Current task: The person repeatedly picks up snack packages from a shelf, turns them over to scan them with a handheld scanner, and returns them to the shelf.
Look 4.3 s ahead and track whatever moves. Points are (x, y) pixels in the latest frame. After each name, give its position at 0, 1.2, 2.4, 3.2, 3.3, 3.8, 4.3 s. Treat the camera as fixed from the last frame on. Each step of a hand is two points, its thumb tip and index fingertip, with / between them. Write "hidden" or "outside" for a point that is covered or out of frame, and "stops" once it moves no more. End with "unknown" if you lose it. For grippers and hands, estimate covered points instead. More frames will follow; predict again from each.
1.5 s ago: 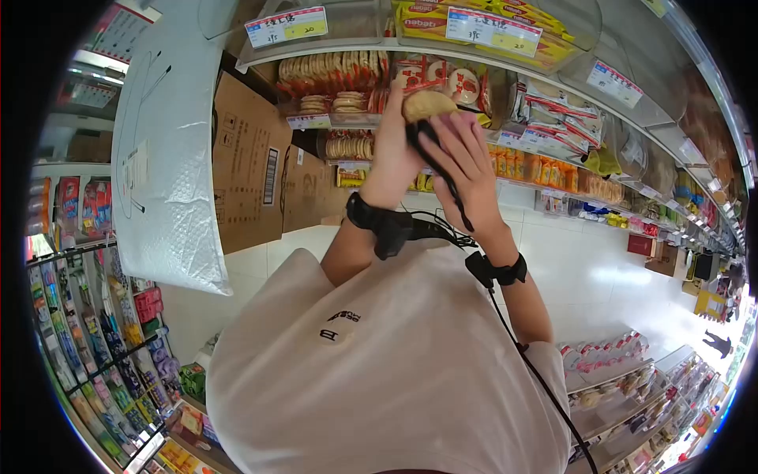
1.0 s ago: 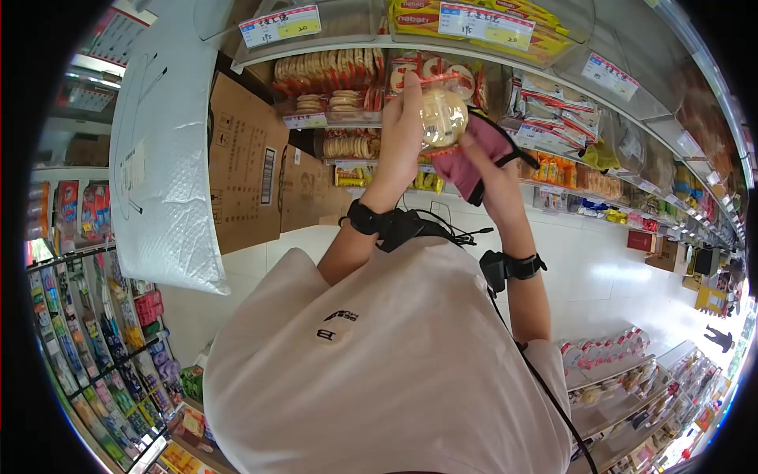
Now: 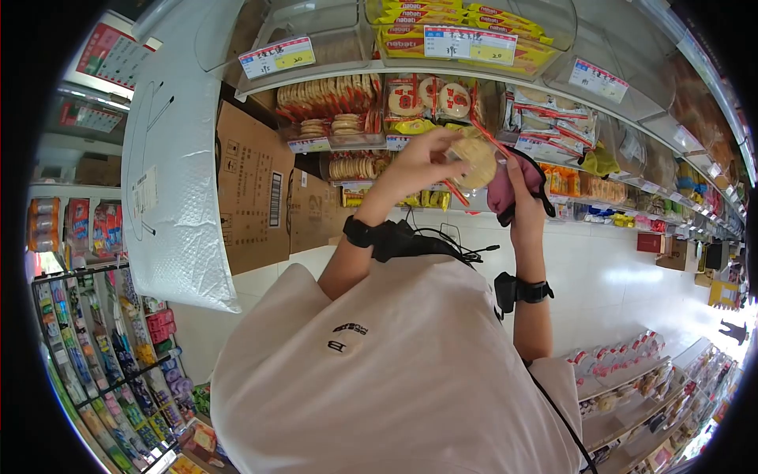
pink cloth with black trim: (514, 185) (503, 198) (475, 225) (462, 213) (456, 204) (450, 165) (488, 155)
round rice cracker packet: (473, 164) (402, 94) (407, 89) stops
round rice cracker packet: hidden hidden hidden (384, 184) (385, 186) (413, 178) (442, 170)
left hand: (469, 170)/(464, 139) (403, 97)/(407, 78) (377, 171)/(371, 171) (387, 176)/(389, 176) (386, 177)/(387, 175) (420, 159)/(420, 150) (432, 136)/(437, 143)
right hand: (514, 164)/(516, 160) (505, 180)/(504, 180) (472, 212)/(474, 213) (464, 198)/(465, 198) (458, 187)/(456, 192) (435, 154)/(435, 149) (469, 143)/(466, 141)

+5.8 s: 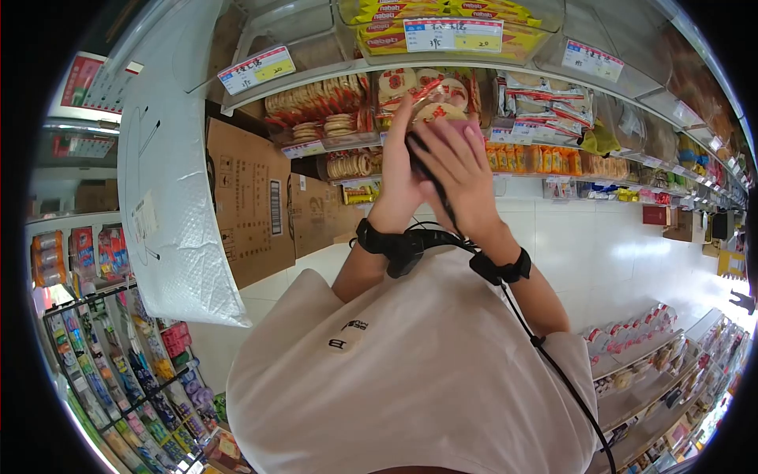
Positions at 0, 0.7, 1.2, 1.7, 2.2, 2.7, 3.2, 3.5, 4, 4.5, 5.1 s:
pink cloth with black trim: (444, 152) (470, 171) (459, 173) (427, 160) (433, 139) (490, 154) (489, 167) (505, 161) (518, 172) (514, 197) (514, 201)
round rice cracker packet: (436, 116) (435, 124) (424, 136) (421, 128) (421, 157) (429, 141) (450, 148) (461, 135) (481, 171) (430, 97) (427, 80)
left hand: (401, 96)/(439, 91) (432, 109)/(445, 114) (409, 108)/(427, 106) (362, 104)/(439, 105) (391, 114)/(445, 109) (402, 107)/(426, 103) (432, 117)/(452, 121) (452, 137)/(445, 122) (476, 190)/(478, 161) (425, 118)/(415, 106) (439, 87)/(427, 71)
right hand: (433, 174)/(428, 137) (452, 153)/(445, 143) (450, 169)/(455, 153) (408, 195)/(407, 152) (434, 149)/(432, 117) (508, 152)/(493, 134) (471, 144)/(462, 128) (488, 136)/(479, 122) (505, 148)/(493, 147) (530, 169)/(520, 178) (533, 176)/(518, 180)

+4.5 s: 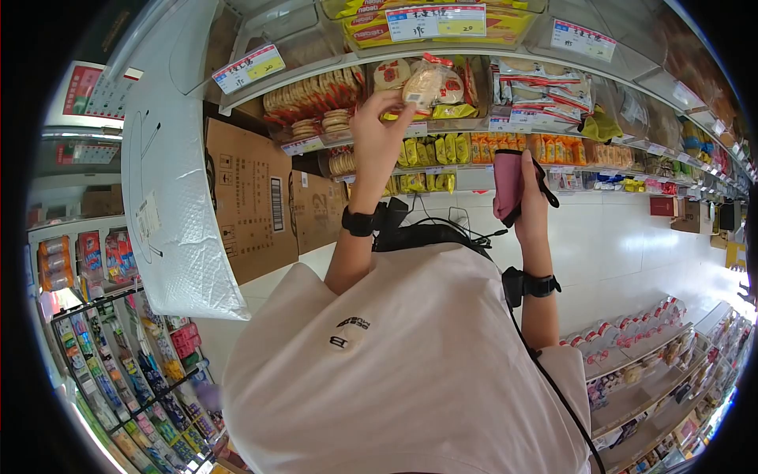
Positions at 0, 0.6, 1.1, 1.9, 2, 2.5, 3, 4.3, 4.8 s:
pink cloth with black trim: (513, 185) (513, 189) (513, 191) (502, 185) (499, 185) (488, 196) (489, 206) (454, 155) (468, 158)
round rice cracker packet: (423, 87) (421, 71) (437, 72) (430, 71) stops
left hand: (417, 107)/(407, 96) (432, 77)/(419, 62) (449, 90)/(437, 78) (400, 165)/(391, 171) (388, 163)/(376, 175) (374, 156)/(371, 156) (372, 160)/(365, 156) (416, 126)/(414, 116) (419, 113)/(426, 115)
right hand: (528, 155)/(518, 165) (531, 162)/(517, 167) (530, 162)/(516, 170) (518, 154)/(503, 161) (515, 155)/(500, 162) (498, 167)/(487, 178) (501, 178)/(492, 188) (429, 138)/(430, 129) (437, 153)/(444, 125)

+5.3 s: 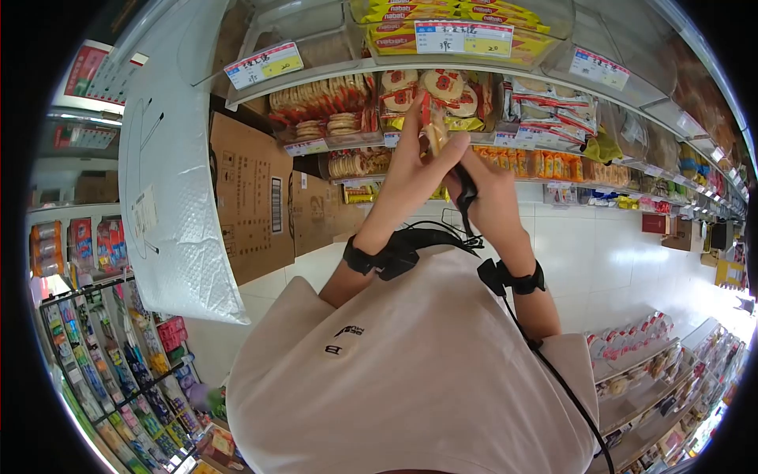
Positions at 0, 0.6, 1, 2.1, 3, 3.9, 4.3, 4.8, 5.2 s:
pink cloth with black trim: (464, 185) (449, 140) (455, 149) (484, 179) (461, 188) (461, 158) (435, 161) (442, 163) (514, 151)
round rice cracker packet: (434, 133) (436, 163) (432, 165) (439, 144) (430, 131) (431, 141) (416, 134) (427, 135) (434, 140)
left hand: (455, 134)/(431, 98) (415, 116)/(449, 123) (395, 126)/(458, 127) (429, 117)/(450, 105) (425, 114)/(434, 96) (403, 109)/(440, 110) (382, 108)/(427, 97) (392, 104)/(442, 97) (390, 101)/(440, 96)
right hand: (447, 172)/(456, 160) (445, 152)/(445, 119) (437, 175)/(426, 148) (463, 151)/(457, 161) (442, 176)/(434, 160) (449, 161)/(454, 129) (431, 203)/(418, 176) (442, 197)/(424, 175) (525, 147)/(512, 117)

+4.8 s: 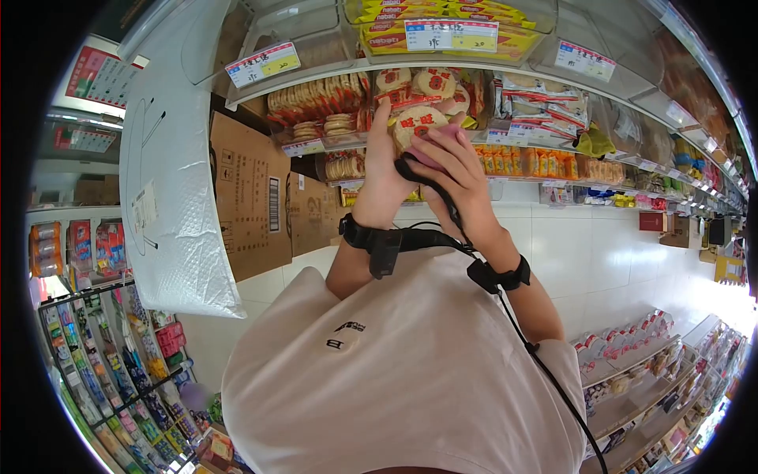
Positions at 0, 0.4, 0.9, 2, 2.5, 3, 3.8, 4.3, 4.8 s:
pink cloth with black trim: (434, 154) (502, 140) (471, 139) (518, 165) (517, 176) (524, 185) (520, 191) (504, 190) (499, 192)
round rice cracker packet: (419, 130) (426, 136) (460, 184) (474, 138) (482, 138) (453, 86) (460, 87) stops
left hand: (385, 100)/(433, 93) (383, 96)/(431, 92) (466, 136)/(477, 149) (472, 157)/(475, 152) (477, 164)/(476, 142) (454, 101)/(449, 95) (505, 133)/(511, 140) (593, 351)/(619, 352) (615, 341)/(635, 340)
right hand: (435, 188)/(416, 166) (512, 134)/(500, 108) (464, 135)/(461, 119) (498, 139)/(486, 135) (499, 152)/(493, 156) (524, 165)/(513, 169) (522, 168)/(504, 184) (501, 169)/(494, 175) (495, 170)/(488, 174)

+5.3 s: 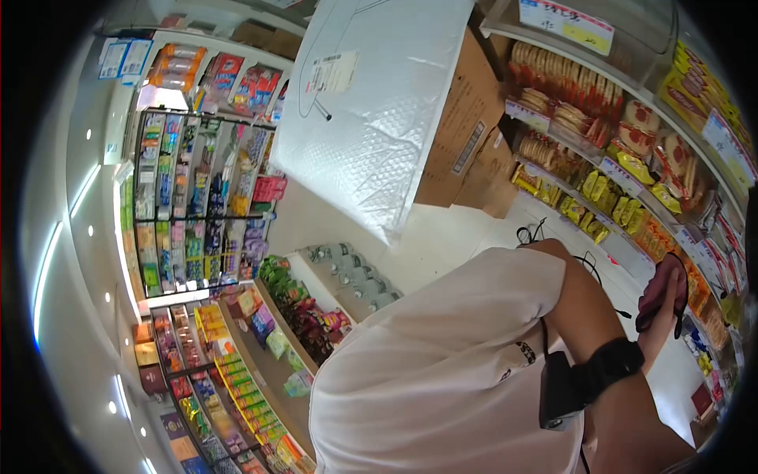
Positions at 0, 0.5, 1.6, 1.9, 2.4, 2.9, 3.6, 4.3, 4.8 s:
pink cloth with black trim: (663, 294) (661, 289) (660, 287) (661, 285) (658, 284) (658, 287) (666, 289) (642, 276) (630, 288)
right hand: (673, 273)/(669, 268) (673, 268)/(667, 266) (670, 267)/(661, 268) (670, 264)/(664, 262) (669, 265)/(663, 263) (667, 271)/(664, 267) (676, 270)/(662, 268) (650, 253)/(635, 259) (638, 267)/(625, 273)

